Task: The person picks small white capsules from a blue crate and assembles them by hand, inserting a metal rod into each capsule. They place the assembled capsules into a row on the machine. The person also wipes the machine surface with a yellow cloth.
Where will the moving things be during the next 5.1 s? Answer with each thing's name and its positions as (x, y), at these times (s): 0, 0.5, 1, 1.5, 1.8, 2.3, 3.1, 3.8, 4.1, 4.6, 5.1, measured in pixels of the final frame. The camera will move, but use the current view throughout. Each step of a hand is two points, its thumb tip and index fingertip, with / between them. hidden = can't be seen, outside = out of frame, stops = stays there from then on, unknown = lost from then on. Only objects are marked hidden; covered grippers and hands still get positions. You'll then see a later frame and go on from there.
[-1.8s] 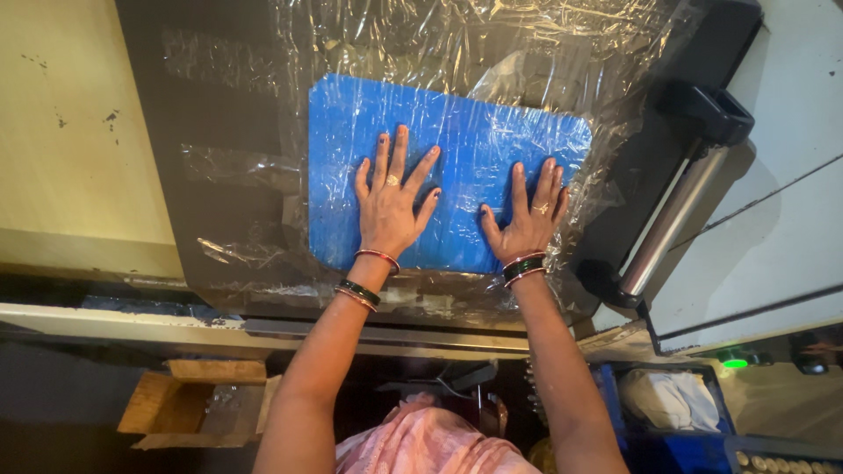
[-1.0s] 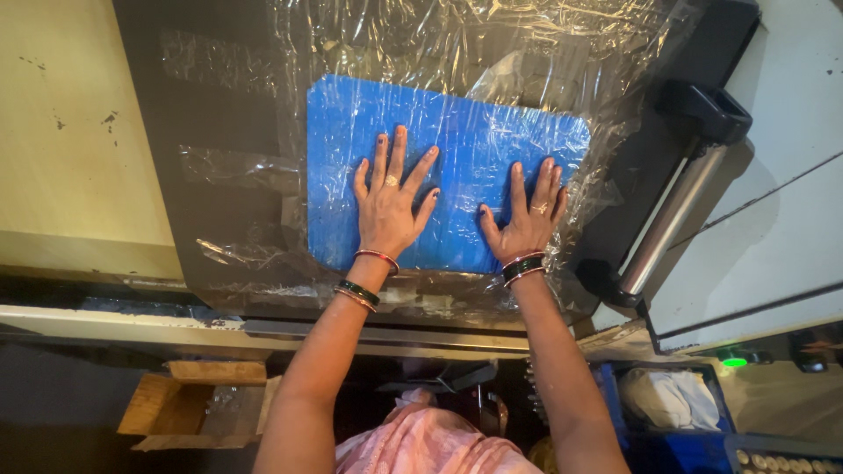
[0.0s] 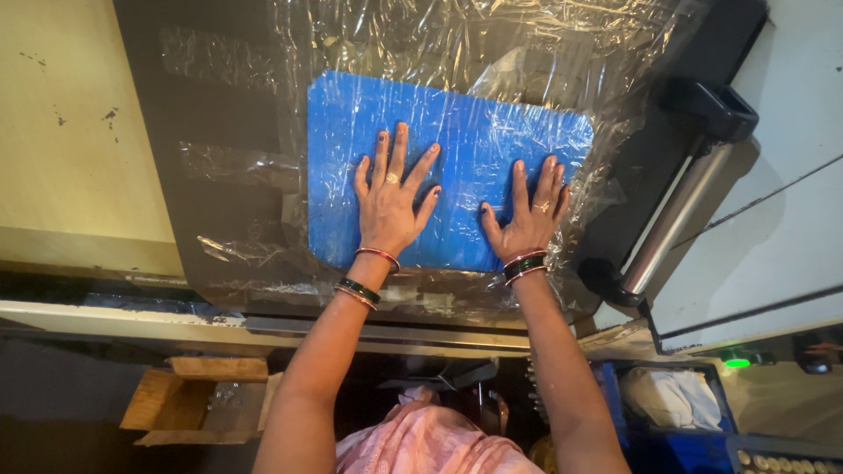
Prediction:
sliding machine door with blue panel: (444, 176) (444, 176) (444, 176) (444, 176) (444, 176) (444, 176) (402, 157) (233, 152) (110, 159) (196, 240) (196, 240)
left hand: (436, 189)/(436, 146) (435, 188)/(437, 146) (436, 189)/(436, 146) (436, 189)/(437, 146) (437, 189)/(437, 146) (434, 187)/(434, 142) (624, 274)/(616, 278) (410, 249)/(414, 255) (270, 143)/(236, 120) (406, 216)/(404, 203) (408, 147)/(400, 141)

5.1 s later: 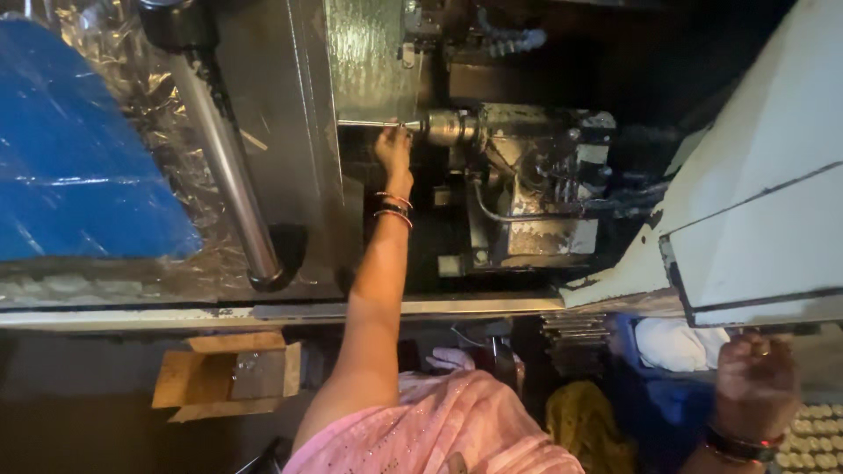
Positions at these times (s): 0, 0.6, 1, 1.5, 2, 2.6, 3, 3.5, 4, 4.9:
machined steel rod: (375, 124) (360, 131) (445, 180) (545, 348) (545, 364) (545, 380) stops
steel rod blank: hidden hidden hidden hidden hidden (455, 250) (374, 139) (370, 128) stops
small metal lathe dog clamp: hidden hidden (446, 180) (560, 362) (567, 390) hidden hidden hidden hidden hidden
small metal lathe dog clamp: hidden hidden hidden hidden (611, 400) (449, 238) (350, 132) hidden hidden hidden
left hand: (401, 102)/(391, 95) (365, 113)/(353, 105) (454, 191)/(460, 180) (539, 354)/(552, 347) (565, 395)/(583, 380) (468, 258)/(477, 256) (396, 121)/(386, 115) (379, 97)/(369, 91) (382, 100)/(369, 94) (394, 89)/(382, 82)
right hand: (783, 355)/(773, 351) (706, 369)/(688, 362) (540, 398)/(558, 381) (564, 395)/(567, 397) (598, 396)/(600, 391) (695, 347)/(700, 342) (804, 356)/(782, 364) (820, 358)/(785, 341) (824, 360)/(787, 342) (795, 354)/(779, 348)

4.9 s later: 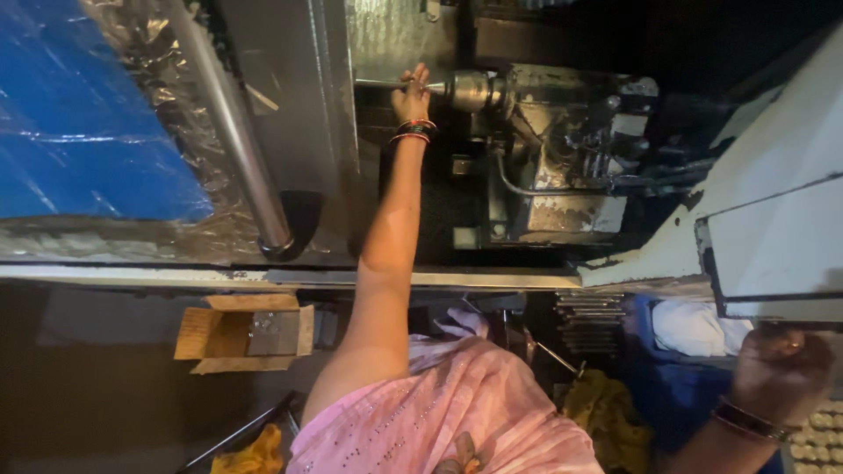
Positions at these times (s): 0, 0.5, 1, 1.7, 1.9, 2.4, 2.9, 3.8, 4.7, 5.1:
sliding machine door with blue panel: (66, 132) (66, 132) (66, 132) (217, 147) (235, 137) (408, 107) (415, 140) stops
yellow cloth: (602, 415) (602, 415) (602, 415) (602, 415) (602, 415) (602, 415) (602, 415) (605, 427) (616, 462) (616, 462)
left hand: (416, 46)/(403, 38) (415, 44)/(405, 37) (282, 204)/(254, 164) (258, 154)/(268, 134) (391, 157)/(392, 136) (688, 212)/(696, 179) (607, 326)/(615, 306) (569, 375)/(564, 371) (560, 384)/(563, 377) (559, 387)/(562, 380)
right hand: (825, 349)/(809, 341) (842, 365)/(812, 349) (800, 335)/(795, 327) (794, 322)/(778, 309) (793, 324)/(771, 311) (585, 316)/(590, 311) (564, 368)/(569, 350) (604, 386)/(612, 385) (558, 384)/(571, 386) (582, 402)/(590, 404)

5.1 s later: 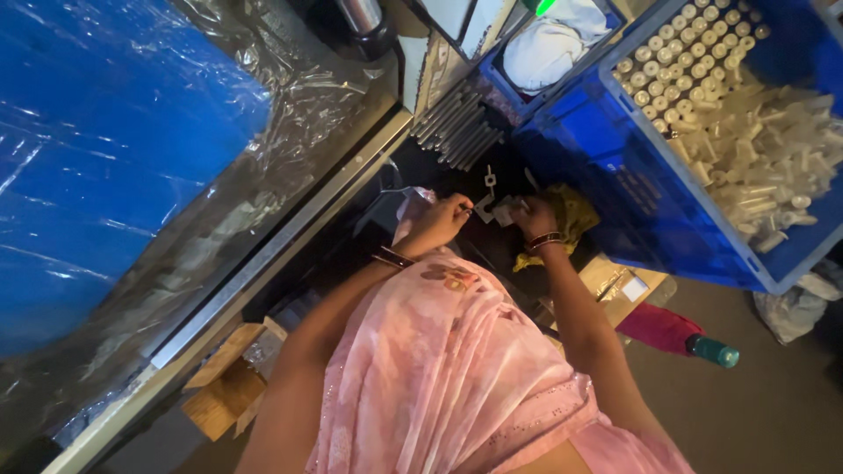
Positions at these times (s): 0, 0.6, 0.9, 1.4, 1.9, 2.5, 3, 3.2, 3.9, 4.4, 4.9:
machined steel rod: hidden (507, 215) (486, 190) (463, 193) (443, 210) (479, 206) (465, 191) (493, 180) (458, 197) (465, 189) (463, 201)
flat metal snap gauge: (485, 208) (484, 193) (483, 203) (466, 207) (453, 205) (438, 203) hidden hidden hidden hidden hidden
small square metal snap gauge: hidden hidden hidden hidden (503, 215) (504, 205) (453, 189) (462, 184) (453, 197) (449, 191) (455, 198)
left hand: (473, 210)/(474, 201) (486, 191)/(487, 200) (479, 193)/(482, 212) (456, 183)/(461, 192) (449, 167)/(445, 191) (442, 165)/(447, 177) (466, 185)/(472, 200) (460, 177)/(469, 185) (453, 172)/(464, 187) (441, 161)/(455, 187) (452, 164)/(463, 192)
right hand: (501, 204)/(511, 197) (512, 174)/(498, 171) (459, 217)/(484, 159) (439, 214)/(456, 176) (428, 206)/(429, 193) (468, 213)/(470, 192) (445, 204)/(457, 193) (452, 199)/(479, 176) (452, 208)/(452, 196) (465, 200)/(471, 187) (462, 201)/(463, 211)

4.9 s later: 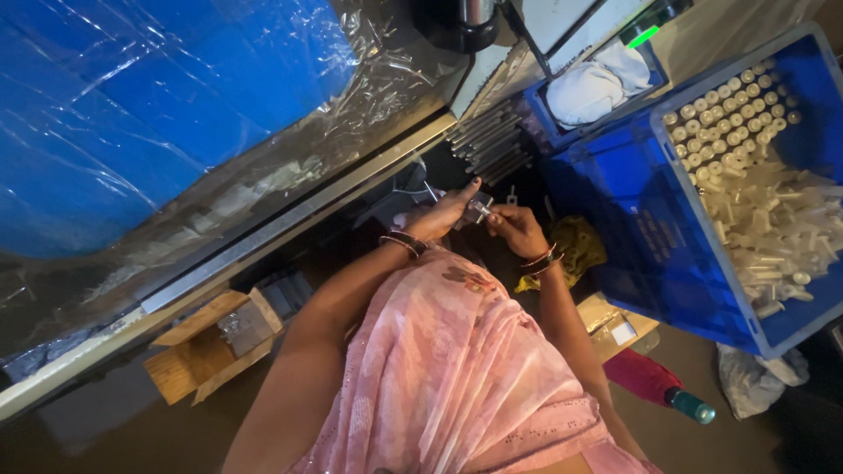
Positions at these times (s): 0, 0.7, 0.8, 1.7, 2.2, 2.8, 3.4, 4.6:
machined steel rod: (489, 212) (542, 205) (532, 221) (514, 192) (499, 198) (497, 194) (511, 184) (475, 219)
small square metal snap gauge: (477, 208) (465, 198) (459, 205) (480, 196) (477, 210) (475, 208) stops
left hand: (481, 176)/(485, 205) (462, 165)/(467, 191) (464, 166)/(465, 191) (477, 179)/(485, 184) (486, 190)/(494, 195) (482, 182)/(489, 187) (485, 184)/(497, 198) (479, 190)/(482, 206)
right hand: (486, 212)/(483, 222) (517, 212)/(534, 212) (508, 225)/(521, 219) (489, 211)/(503, 203) (512, 209)/(504, 193) (506, 201)/(501, 189) (510, 196)/(511, 178) (464, 224)/(463, 218)

